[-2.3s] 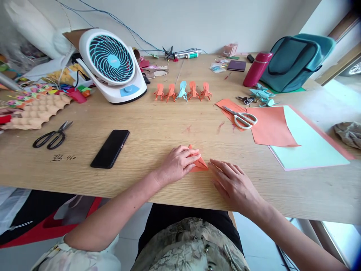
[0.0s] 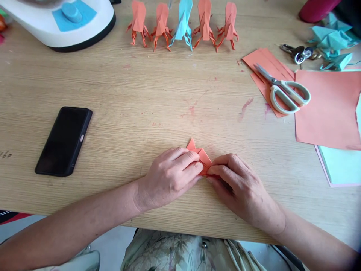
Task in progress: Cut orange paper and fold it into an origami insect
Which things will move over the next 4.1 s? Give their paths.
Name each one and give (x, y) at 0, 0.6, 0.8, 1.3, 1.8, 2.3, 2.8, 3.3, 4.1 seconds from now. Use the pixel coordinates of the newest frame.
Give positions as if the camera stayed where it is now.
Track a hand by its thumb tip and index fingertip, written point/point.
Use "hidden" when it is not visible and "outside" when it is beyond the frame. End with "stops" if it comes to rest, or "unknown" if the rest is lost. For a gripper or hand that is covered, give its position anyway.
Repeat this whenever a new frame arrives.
left hand: (201, 172)/(198, 172) (200, 165)/(202, 166) (199, 163)/(200, 165) (190, 170)/(200, 171) (185, 174)/(199, 172) (190, 186)/(205, 175) (191, 204)/(208, 172) (189, 207)/(207, 171) (189, 207)/(205, 170)
right hand: (213, 176)/(207, 175) (220, 172)/(212, 172) (222, 173)/(211, 175) (222, 175)/(209, 178) (237, 179)/(222, 176) (241, 191)/(220, 183) (232, 188)/(216, 177) (231, 189)/(218, 185) (222, 192)/(209, 178)

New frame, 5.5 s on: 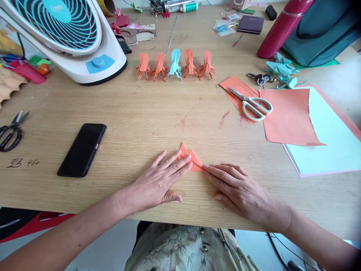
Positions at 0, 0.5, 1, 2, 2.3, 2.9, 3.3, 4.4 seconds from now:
folded orange origami paper: (190, 160) (191, 159) (190, 159) (191, 160) (200, 162) (192, 131) (191, 124) (191, 126)
left hand: (184, 204)/(193, 164) (186, 201)/(193, 164) (186, 201)/(193, 164) (186, 166)/(180, 155) (195, 167)/(190, 158) (201, 131)/(198, 130) (197, 122)/(194, 125) (202, 128)/(194, 135)
right hand: (218, 195)/(205, 173) (217, 192)/(206, 170) (219, 191)/(206, 174) (215, 194)/(204, 174) (212, 163)/(209, 163) (193, 133)/(198, 140) (185, 141)/(190, 151) (188, 142)/(189, 157)

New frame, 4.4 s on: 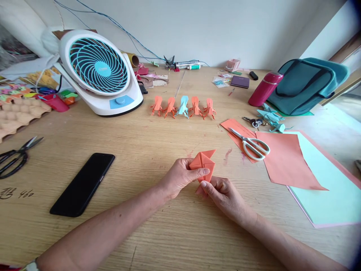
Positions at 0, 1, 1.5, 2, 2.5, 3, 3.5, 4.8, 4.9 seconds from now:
folded orange origami paper: (202, 166) (204, 171) (207, 180) (215, 166) (207, 167) (202, 199) (204, 205) (209, 211) (209, 210)
left hand: (214, 172)/(204, 176) (214, 173)/(208, 177) (218, 186)/(210, 187) (214, 188)/(220, 175) (201, 164)/(207, 160) (197, 193)/(201, 193) (197, 200)/(205, 202) (199, 220)/(211, 210) (199, 221)/(211, 210)
right hand: (199, 183)/(198, 197) (206, 185)/(206, 203) (213, 172)/(209, 171) (218, 163)/(217, 162) (219, 165)/(214, 162) (217, 199)/(215, 202) (212, 204)/(208, 204) (226, 225)/(214, 219) (227, 226)/(215, 220)

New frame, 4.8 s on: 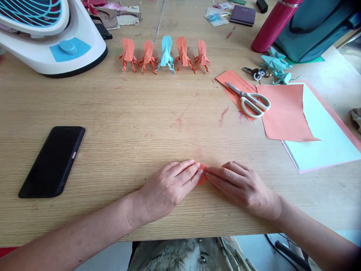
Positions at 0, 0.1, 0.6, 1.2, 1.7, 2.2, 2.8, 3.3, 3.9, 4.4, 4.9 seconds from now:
left hand: (192, 182)/(203, 172) (191, 183)/(204, 171) (190, 184)/(201, 174) (201, 174)/(201, 177) (199, 171)/(199, 174) (195, 169)/(195, 175) (194, 168)/(194, 174) (193, 169)/(194, 172) (191, 171)/(194, 173) (189, 177)/(204, 168) (193, 181)/(205, 175)
right hand: (218, 183)/(207, 178) (219, 183)/(207, 179) (215, 181)/(207, 178) (215, 175)/(208, 176) (212, 170)/(212, 175) (214, 167)/(214, 171) stops

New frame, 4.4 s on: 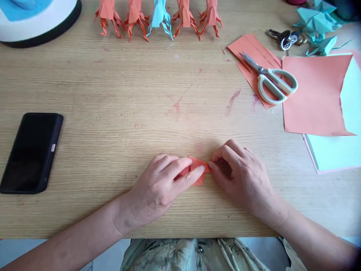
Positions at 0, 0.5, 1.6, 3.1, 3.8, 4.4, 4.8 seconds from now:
left hand: (186, 177)/(203, 168) (190, 183)/(204, 175) (188, 184)/(203, 173) stops
right hand: (213, 162)/(217, 166) (214, 162)/(217, 167) (223, 182)/(208, 169) (213, 161)/(215, 166) (221, 168)/(213, 166) (217, 190)/(207, 174) (219, 190)/(208, 173)

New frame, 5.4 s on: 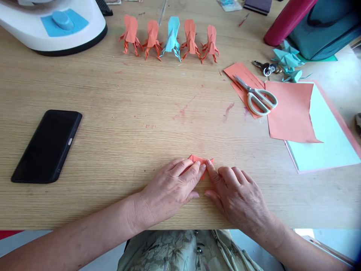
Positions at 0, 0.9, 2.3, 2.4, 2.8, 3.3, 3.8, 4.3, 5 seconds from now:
folded orange origami paper: (200, 165) (201, 166) (199, 168) (199, 167) (198, 168) (197, 168) (198, 170) (198, 174) (205, 139)
left hand: (198, 193)/(205, 166) (193, 196)/(200, 166) (194, 196)/(202, 168) (194, 195)/(200, 167) (202, 200)/(201, 167) (202, 205)/(203, 169) (198, 186)/(201, 168) (202, 184)/(198, 166) (222, 136)/(205, 131)
right hand: (207, 187)/(206, 162) (208, 183)/(210, 165) (204, 179)/(197, 161) (204, 180)/(198, 161) (205, 180)/(203, 158) (199, 183)/(200, 162) (210, 175)/(206, 156) (219, 137)/(211, 123) (214, 127)/(208, 130)

